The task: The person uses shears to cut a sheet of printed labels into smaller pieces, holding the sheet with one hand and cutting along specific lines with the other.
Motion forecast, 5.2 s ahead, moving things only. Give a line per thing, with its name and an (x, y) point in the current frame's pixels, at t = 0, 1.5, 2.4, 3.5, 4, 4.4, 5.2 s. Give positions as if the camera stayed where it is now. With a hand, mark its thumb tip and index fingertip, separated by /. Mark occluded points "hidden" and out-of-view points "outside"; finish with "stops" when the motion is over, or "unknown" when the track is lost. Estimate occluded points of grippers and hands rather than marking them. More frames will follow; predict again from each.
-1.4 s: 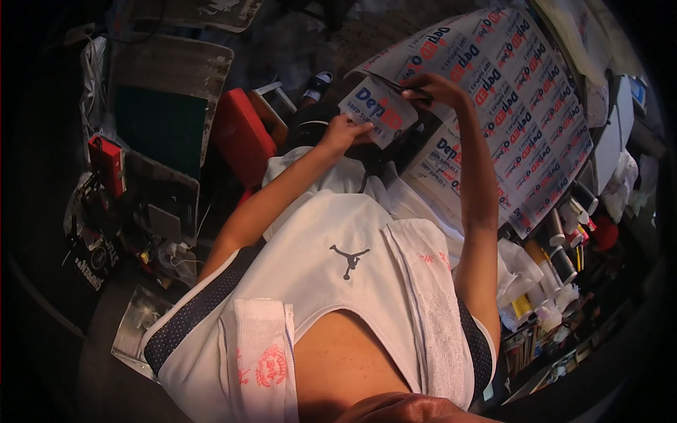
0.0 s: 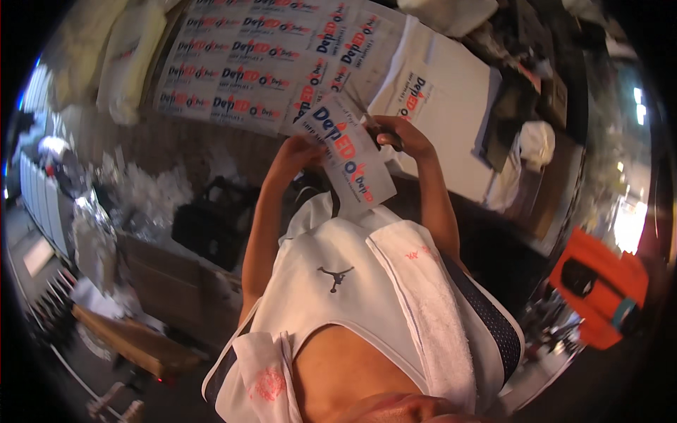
black-handled shears: (370, 122) (393, 160) (331, 167) (286, 169) (285, 197) (278, 221) (268, 228)
large sheet of printed labels: (238, 58) (238, 58) (243, 68) (232, 89) (213, 117) (205, 130) (204, 134)
strip of printed labels: (347, 153) (344, 76) stops
left hand: (322, 145)/(323, 141) (298, 147)/(298, 151) (264, 146)/(275, 143) (241, 208)/(243, 202) (242, 222)/(245, 217) (245, 229)/(249, 224) (244, 229)/(247, 225)
right hand: (374, 135)/(365, 128) (385, 168)/(383, 163) (323, 178)/(323, 174) (286, 181)/(288, 178) (287, 206)/(290, 203) (280, 232)/(286, 229) (265, 237)/(276, 236)

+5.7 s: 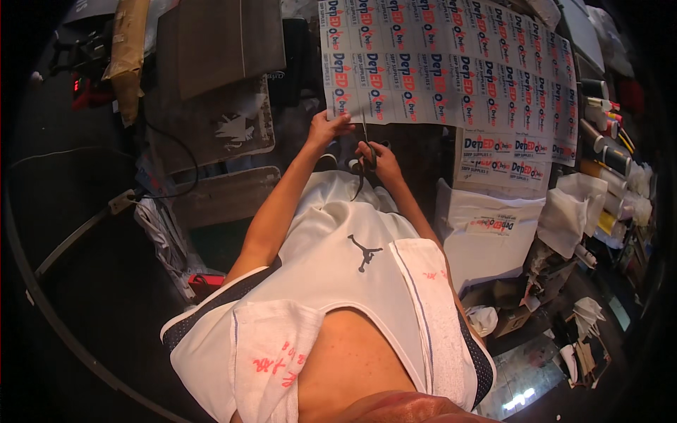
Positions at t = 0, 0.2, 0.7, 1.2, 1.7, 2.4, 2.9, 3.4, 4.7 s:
black-handled shears: (368, 145) (367, 145) (366, 145) (366, 135) (365, 125) (364, 122) (364, 117) (365, 112) (365, 100)
large sheet of printed labels: (457, 63) (457, 63) (454, 63) (454, 61) (453, 61) (453, 60) (453, 62) (453, 64) (444, 56)
right hand: (360, 144)/(358, 155) (359, 144)/(358, 155) (357, 146)/(357, 154) (356, 134)/(358, 142) (358, 124)/(357, 137) (355, 121)/(356, 132) (353, 114)/(355, 126) (353, 109)/(356, 120) (354, 97)/(358, 109)

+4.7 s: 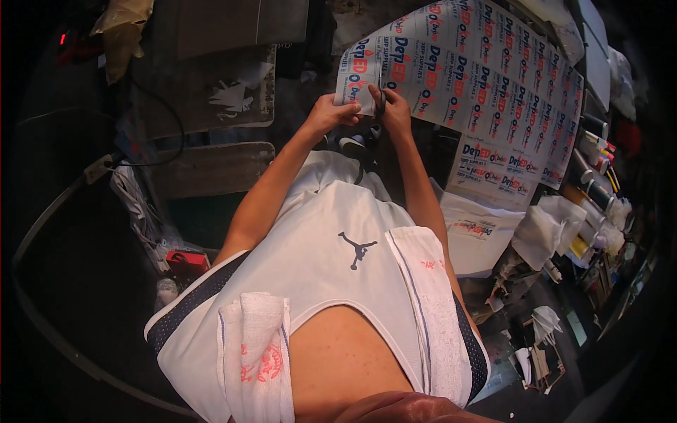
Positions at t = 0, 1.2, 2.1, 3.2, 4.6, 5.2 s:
black-handled shears: (381, 91) (382, 80) (382, 74) (392, 76) stops
strip of printed labels: (359, 66) (359, 63) (359, 64) (368, 63) (367, 49) (366, 48)
left hand: (360, 106)/(358, 104) (360, 103)/(358, 103) (358, 104)/(356, 104) (360, 113)/(360, 116) (354, 53)/(349, 57) (355, 53)/(349, 59)
right hand: (372, 86)/(371, 98) (372, 75)/(373, 88) (372, 71)/(374, 85) (377, 74)/(378, 77) (383, 73)/(381, 88) (380, 73)/(378, 86)

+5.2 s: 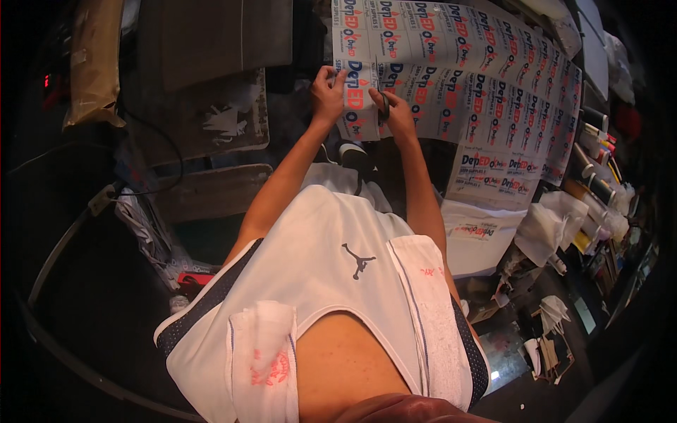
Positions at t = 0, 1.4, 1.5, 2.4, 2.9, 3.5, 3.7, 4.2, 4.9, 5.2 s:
black-handled shears: (380, 93) (379, 83) (379, 83) (387, 79) (398, 81) (397, 84) (393, 84) (396, 94) (398, 95) (399, 89)
large sheet of printed labels: (468, 74) (468, 77) (467, 76) (470, 74) (479, 69) (481, 77) stops
strip of printed labels: (355, 63) (354, 67) (353, 67) (357, 66) (366, 60) (369, 75) (364, 80) (371, 87) stops
left hand: (345, 70)/(339, 77) (342, 73)/(336, 77) (341, 74)/(336, 78) (329, 50)/(355, 58) (363, 50)/(360, 40) (371, 75)/(365, 58) (363, 77)/(362, 63) (371, 81)/(363, 63) stops
right hand: (371, 91)/(370, 102) (370, 80)/(372, 92) (369, 80)/(372, 92) (377, 80)/(379, 88) (389, 81)/(389, 88) (390, 84)/(385, 88) (386, 90)/(381, 91) (384, 97)/(379, 86) (386, 98)/(382, 90) (389, 89)/(386, 85)

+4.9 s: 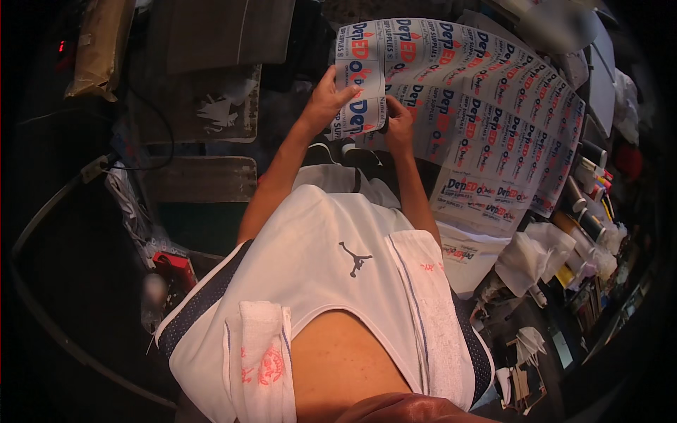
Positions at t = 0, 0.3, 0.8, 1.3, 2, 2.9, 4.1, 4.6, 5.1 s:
black-handled shears: (386, 106) (388, 100) (389, 101) (390, 100) (390, 101) (389, 90) (390, 86) (392, 84) (400, 78)
strip of printed labels: (360, 93) (361, 95) (361, 96) (362, 100) (363, 105) (360, 107) (357, 113) (358, 117) (364, 93)
left hand: (359, 87)/(355, 71) (359, 88)/(354, 69) (359, 89)/(354, 70) (359, 97)/(356, 77) (360, 100)/(355, 78) (357, 103)/(352, 80) (354, 111)/(348, 87) (353, 112)/(347, 85) (343, 79)/(358, 78)
right hand: (373, 108)/(371, 99) (377, 99)/(376, 94) (377, 98)/(374, 94) (380, 98)/(376, 91) (378, 100)/(375, 93) (381, 92)/(378, 92) (380, 87)/(380, 90) (381, 89)/(381, 91) (391, 81)/(389, 85)

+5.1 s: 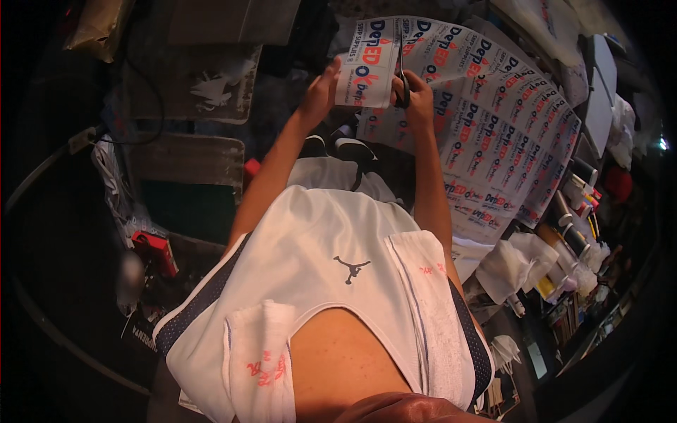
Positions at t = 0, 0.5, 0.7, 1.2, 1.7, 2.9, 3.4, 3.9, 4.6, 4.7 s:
black-handled shears: (402, 74) (409, 64) (406, 62) (398, 60) (398, 66) (397, 63) (390, 74) (460, 167) (481, 282) (476, 281)
large sheet of printed labels: (474, 102) (474, 95) (474, 94) (472, 97) (472, 99) (473, 99) (493, 112) stops
strip of printed labels: (365, 85) (372, 69) (373, 68) (367, 72) (370, 68) (367, 71) (352, 75) (403, 147) (473, 241) (473, 240)
left hand: (346, 67)/(360, 69) (367, 36)/(376, 43) (364, 30)/(369, 44) (358, 34)/(367, 43) (359, 36)/(367, 47) (359, 38)/(366, 48) (349, 53)/(356, 61) (402, 138)/(404, 138) (460, 214)/(459, 205) (465, 207)/(463, 198)
right hand: (393, 76)/(390, 80) (399, 66)/(396, 68) (398, 64)/(395, 66) (390, 62)/(387, 61) (386, 65)/(384, 58) (388, 60)/(385, 58) (388, 64)/(380, 65) (443, 163)/(446, 156) (482, 275)/(485, 270) (480, 274)/(483, 271)

